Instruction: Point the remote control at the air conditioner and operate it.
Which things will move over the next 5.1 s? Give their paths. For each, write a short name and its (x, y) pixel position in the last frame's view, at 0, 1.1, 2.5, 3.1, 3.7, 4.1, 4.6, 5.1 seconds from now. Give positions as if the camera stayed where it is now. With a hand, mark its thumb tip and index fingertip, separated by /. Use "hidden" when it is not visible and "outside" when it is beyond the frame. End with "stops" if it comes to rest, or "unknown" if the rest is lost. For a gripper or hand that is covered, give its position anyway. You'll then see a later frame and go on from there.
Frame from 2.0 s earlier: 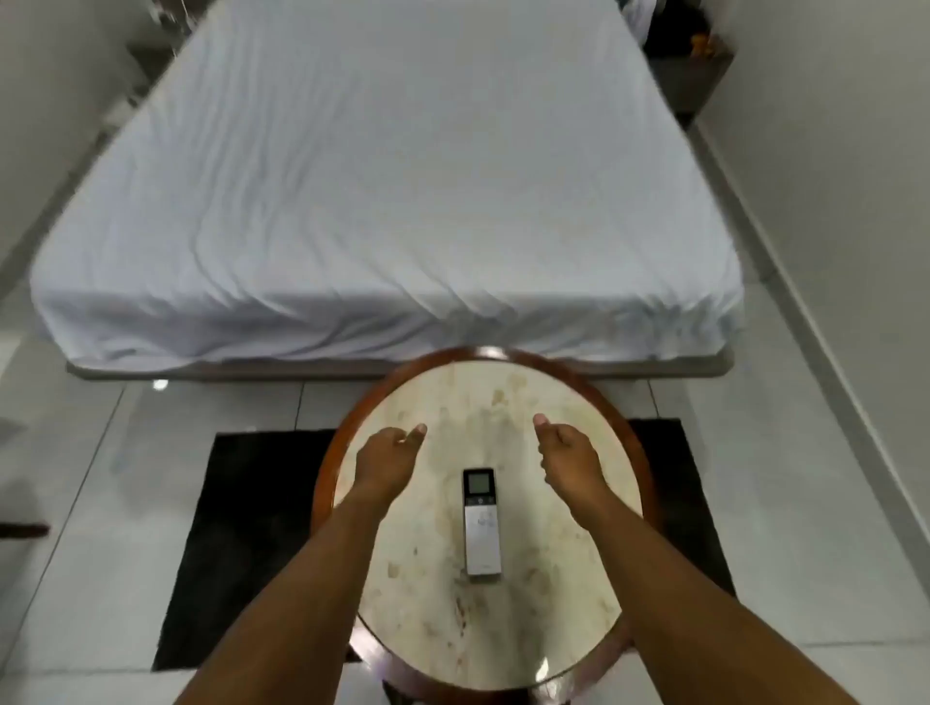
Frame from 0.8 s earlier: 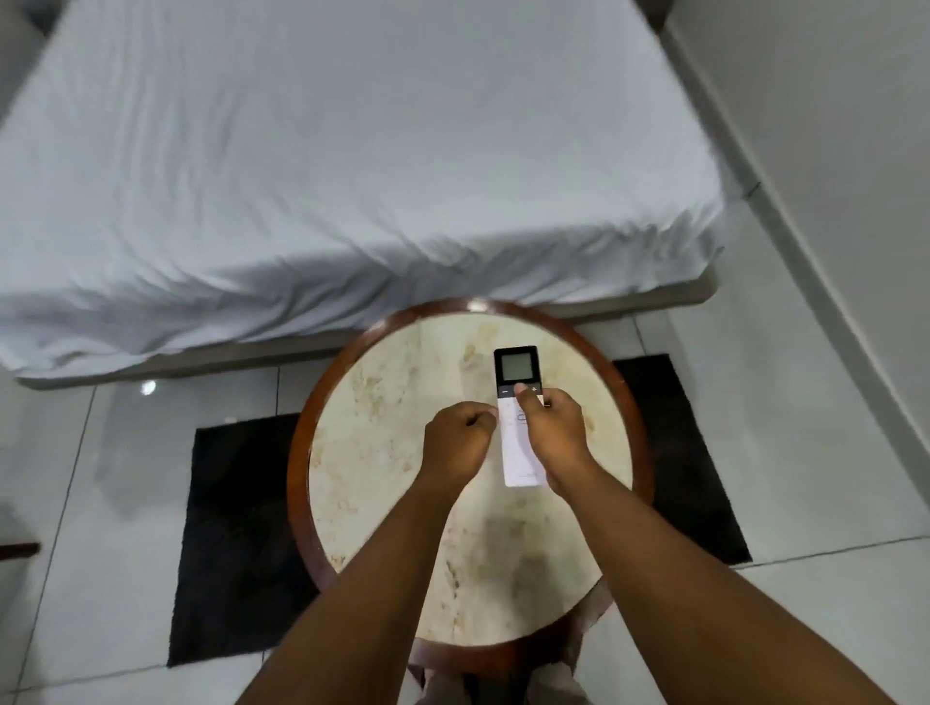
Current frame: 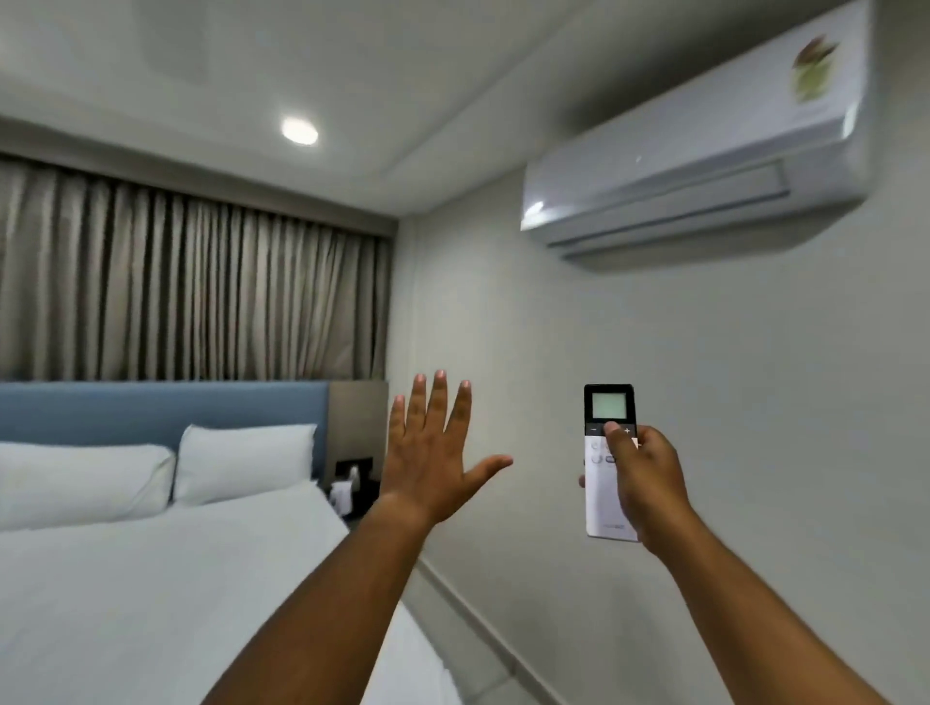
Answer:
white and black AC remote control: (609, 462) (762, 323) (815, 314) (801, 309) (806, 299) (810, 293) (822, 275) (839, 277)
left hand: (503, 456)/(457, 378) (641, 323)/(583, 234) (680, 305)/(610, 215) (673, 307)/(598, 220) (669, 301)/(593, 213) (671, 296)/(593, 206) (674, 286)/(593, 195) (690, 284)/(610, 189)
right hand: (611, 429)/(607, 443) (745, 302)/(744, 302) (798, 289)/(782, 296) (782, 295)/(766, 298) (787, 283)/(769, 285) (791, 275)/(772, 274) (800, 260)/(778, 255) (813, 260)/(794, 255)

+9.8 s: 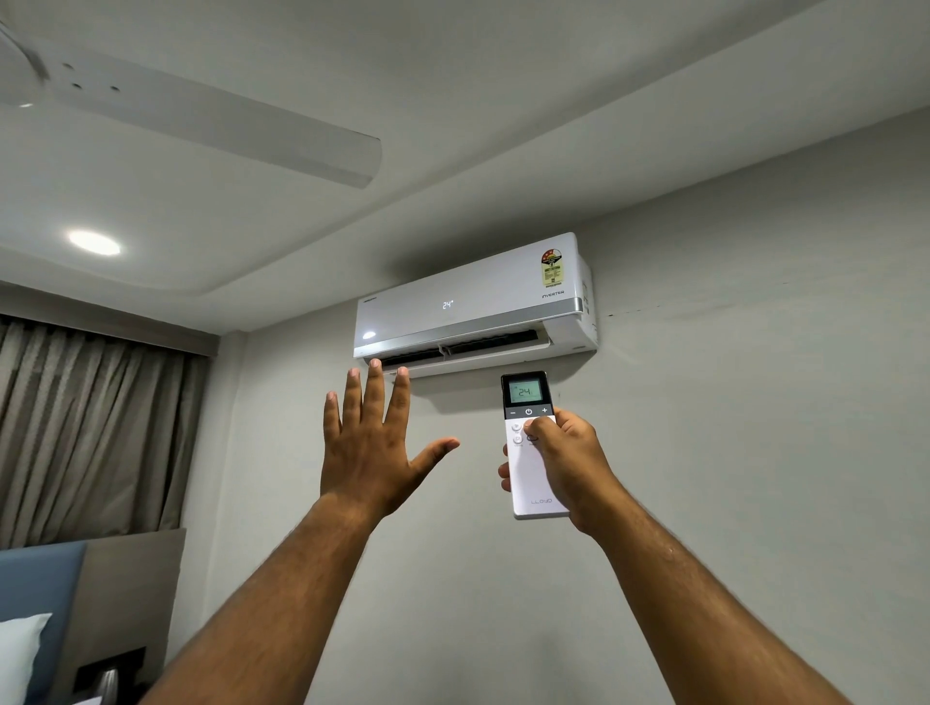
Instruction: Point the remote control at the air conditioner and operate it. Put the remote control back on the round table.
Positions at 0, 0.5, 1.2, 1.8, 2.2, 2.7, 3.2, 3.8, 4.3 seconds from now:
white and black AC remote control: (532, 446) (533, 447) (539, 449) (532, 452) (499, 461) (337, 534) outside hidden hidden
left hand: (449, 438)/(395, 366) (451, 442)/(398, 369) (453, 446)/(400, 373) (451, 451)/(398, 379) (427, 429)/(397, 438) (293, 517)/(310, 534) outside unknown
right hand: (533, 429)/(521, 424) (534, 428)/(524, 424) (540, 430)/(528, 425) (538, 425)/(522, 433) (511, 433)/(493, 444) (345, 503)/(321, 508) outside unknown

